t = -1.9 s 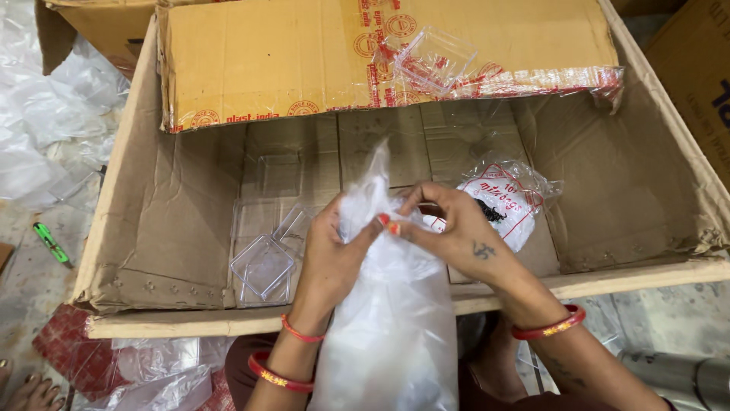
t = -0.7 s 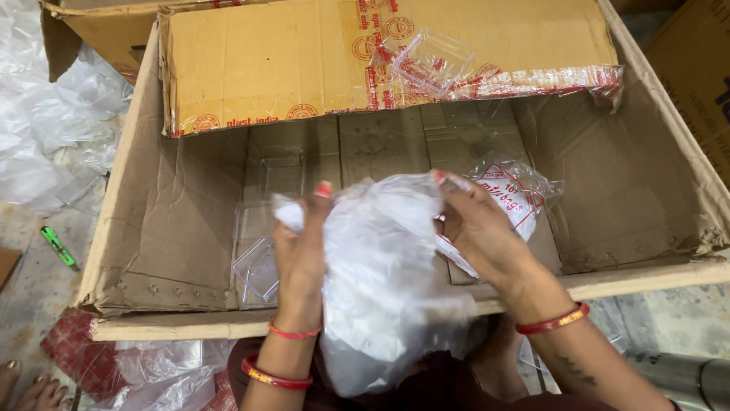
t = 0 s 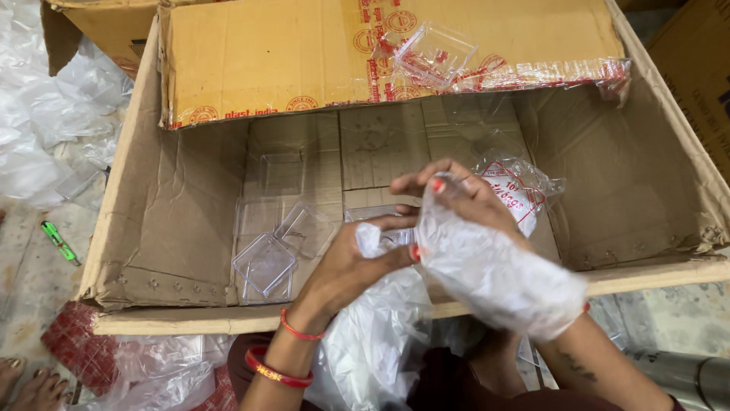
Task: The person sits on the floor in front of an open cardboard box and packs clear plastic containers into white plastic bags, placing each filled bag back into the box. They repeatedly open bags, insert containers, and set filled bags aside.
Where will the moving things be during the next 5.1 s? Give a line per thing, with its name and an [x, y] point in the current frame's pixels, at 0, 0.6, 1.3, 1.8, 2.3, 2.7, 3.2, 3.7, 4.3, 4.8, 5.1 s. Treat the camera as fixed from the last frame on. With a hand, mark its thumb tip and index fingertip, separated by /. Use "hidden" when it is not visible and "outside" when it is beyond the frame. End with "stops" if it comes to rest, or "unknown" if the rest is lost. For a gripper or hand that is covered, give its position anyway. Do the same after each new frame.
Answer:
bundle of white plastic bags: [367, 331] [376, 319] [370, 324] [376, 337] [381, 361] [367, 347] [364, 348] [370, 338] [366, 326] [369, 321] [352, 312]
translucent plastic bag: [496, 268] [433, 290] [433, 278] [426, 238] [404, 292] [364, 271] [358, 284] [358, 286] [357, 285] [398, 298] [370, 219]
left hand: [415, 254]/[419, 237] [383, 227]/[381, 233] [376, 218]/[384, 230] [386, 229]/[358, 237] [371, 217]/[378, 205] [375, 212]/[361, 222] [376, 214]/[354, 218] [372, 212]/[375, 202] [340, 199]/[358, 214] [353, 202]/[361, 223] [355, 204]/[356, 193]
right hand: [436, 186]/[424, 183] [437, 183]/[416, 186] [411, 223]/[420, 206] [410, 213]/[412, 192] [410, 221]/[426, 215] [429, 199]/[420, 202] [410, 216]/[405, 188] [405, 209]/[388, 195] [448, 181]/[442, 183] [446, 185]/[439, 184] [437, 199]/[428, 168]

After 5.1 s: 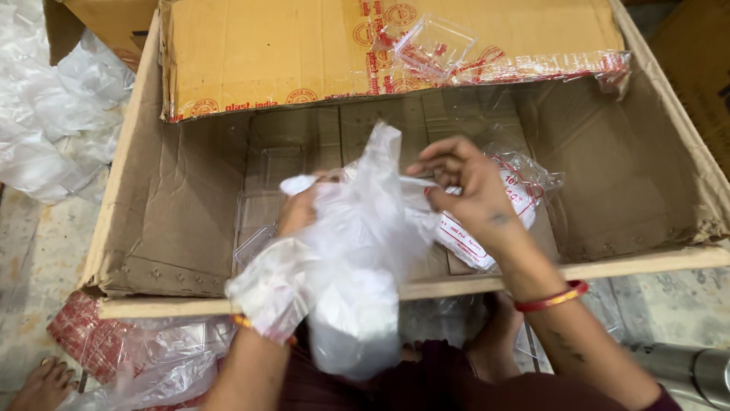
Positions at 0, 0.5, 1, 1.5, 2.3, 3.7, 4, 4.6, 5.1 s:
bundle of white plastic bags: [354, 303] [328, 294] [314, 317] [342, 323] hidden [365, 282] [370, 284] [366, 286] [369, 308]
translucent plastic bag: hidden hidden hidden hidden hidden [409, 295] [411, 279] [401, 254] [379, 231]
clear plastic container: hidden [390, 242] [387, 210] [371, 239] hidden hidden hidden hidden hidden
left hand: [356, 196]/[357, 185] [362, 209]/[371, 217] [353, 212]/[366, 217] [345, 181]/[357, 194] outside/[11, 284] [379, 190]/[373, 168] [375, 190]/[378, 181] [368, 186]/[370, 179] [374, 193]/[371, 183]
right hand: [437, 191]/[429, 160] [415, 235]/[419, 234] [416, 205]/[411, 194] [425, 158]/[409, 150] [420, 168]/[409, 166] [397, 197]/[409, 211] [396, 201]/[397, 196] [423, 168]/[413, 201] [414, 175]/[436, 220]

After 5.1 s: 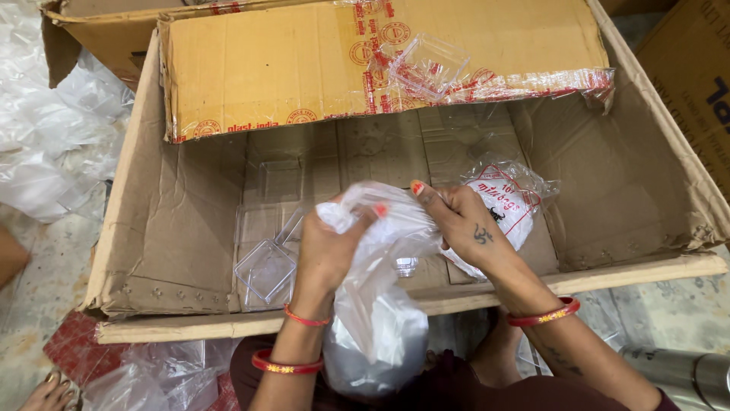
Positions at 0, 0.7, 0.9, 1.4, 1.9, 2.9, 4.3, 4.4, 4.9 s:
bundle of white plastic bags: [374, 325] [373, 326] [372, 327] [368, 330] [370, 315] [342, 303] [333, 299] [331, 305] [336, 309]
translucent plastic bag: [382, 245] [308, 229] [309, 230] [298, 238] [360, 275] [380, 212] [381, 202] [386, 211] [411, 215]
clear plastic container: [401, 260] [401, 260] [401, 260] [401, 260] [401, 260] [401, 260] [385, 195] [389, 212] [413, 235]
left hand: [376, 207]/[374, 197] [343, 198]/[353, 193] [342, 197]/[352, 194] [341, 199]/[349, 200] [372, 203]/[359, 203] [338, 178]/[353, 171] [349, 162]/[363, 156] [356, 170]/[362, 182] [414, 224]/[413, 194]
right hand: [416, 188]/[439, 233] [410, 197]/[401, 197] [413, 190]/[406, 201] [413, 196]/[405, 209] [424, 186]/[393, 199] [435, 157]/[417, 135] [404, 163]/[392, 161] [408, 156]/[394, 155] [434, 138]/[424, 148]

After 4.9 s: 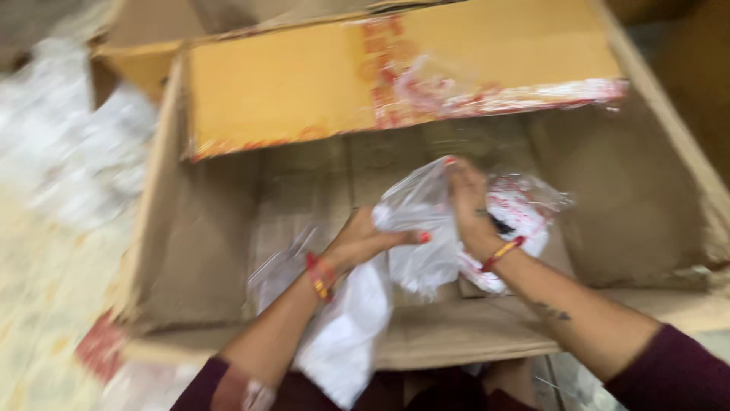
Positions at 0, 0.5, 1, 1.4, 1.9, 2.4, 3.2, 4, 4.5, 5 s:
bundle of white plastic bags: [346, 325] outside outside outside [249, 382] outside [188, 382] [305, 327] [392, 286] [384, 249]
translucent plastic bag: [422, 228] outside outside [147, 406] outside hidden hidden hidden hidden hidden
clear plastic container: [422, 249] outside outside outside outside hidden hidden hidden hidden hidden
clear plastic container: hidden [413, 251] [413, 251] [413, 251] [413, 251] [413, 251] [413, 251] [413, 251] [430, 191] [399, 215]
left hand: [425, 237]/[425, 207] outside outside [145, 396]/[188, 377] [213, 307]/[206, 340] [127, 349]/[87, 388] [142, 342]/[95, 335] [109, 263]/[107, 235] [422, 192]/[424, 191] [399, 220]/[408, 180]
right hand: [446, 150]/[436, 160] [427, 217]/[427, 210] [434, 229]/[435, 224] [436, 228]/[436, 224] [438, 230]/[443, 227] [446, 228]/[445, 228] [459, 236]/[459, 236] [430, 232]/[425, 229] [435, 165]/[404, 158] [408, 192]/[395, 197]

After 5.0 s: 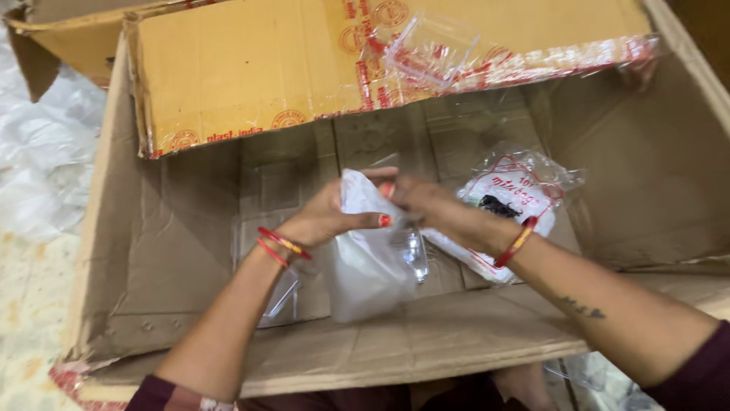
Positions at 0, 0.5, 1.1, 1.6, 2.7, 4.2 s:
bundle of white plastic bags: [367, 257] [368, 248] [374, 249] [374, 243] [363, 257] [357, 241]
clear plastic container: [382, 217] hidden hidden hidden hidden [375, 231]
left hand: [381, 225]/[391, 176] [373, 204]/[370, 200] [370, 200]/[370, 198] [369, 195]/[370, 192] [340, 189]/[361, 188] [343, 192]/[361, 198]
right hand: [390, 192]/[378, 193] [391, 215]/[386, 205] [390, 194]/[390, 204] [388, 200]/[384, 203] [421, 185]/[418, 156] [400, 197]/[394, 188]

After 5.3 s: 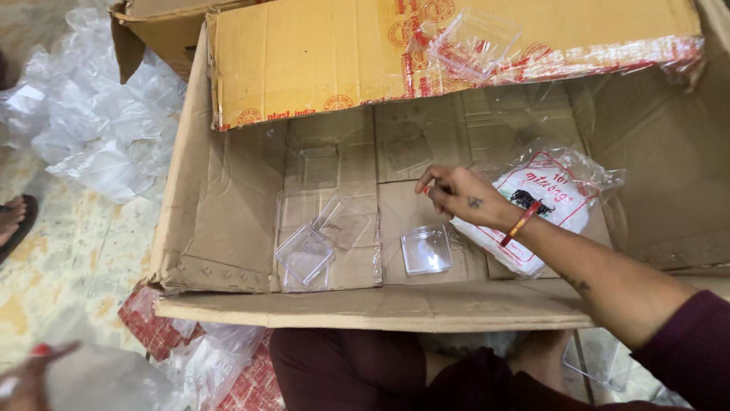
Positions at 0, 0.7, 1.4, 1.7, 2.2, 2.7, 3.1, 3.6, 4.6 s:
bundle of white plastic bags: [80, 386] [218, 259] [341, 224] [336, 221] [301, 174] [339, 180] [344, 175] [336, 158] [327, 167]
stack of clear plastic containers: hidden hidden hidden hidden hidden hidden [470, 111] [485, 141] [459, 227]
left hand: [11, 311]/[22, 302] [238, 202]/[231, 169] [367, 181]/[355, 156] [361, 179]/[348, 150] [365, 171]/[350, 143] [358, 155]/[343, 130] [349, 143]/[333, 112] [332, 120]/[314, 92] [346, 127]/[327, 105]
right hand: [437, 192]/[424, 194] [427, 245]/[427, 242] [428, 251]/[432, 248] [438, 243]/[439, 240] [499, 140]/[507, 137] [482, 141]/[495, 131] [447, 135]/[457, 110] [474, 216]/[466, 206] [473, 254]/[459, 235]

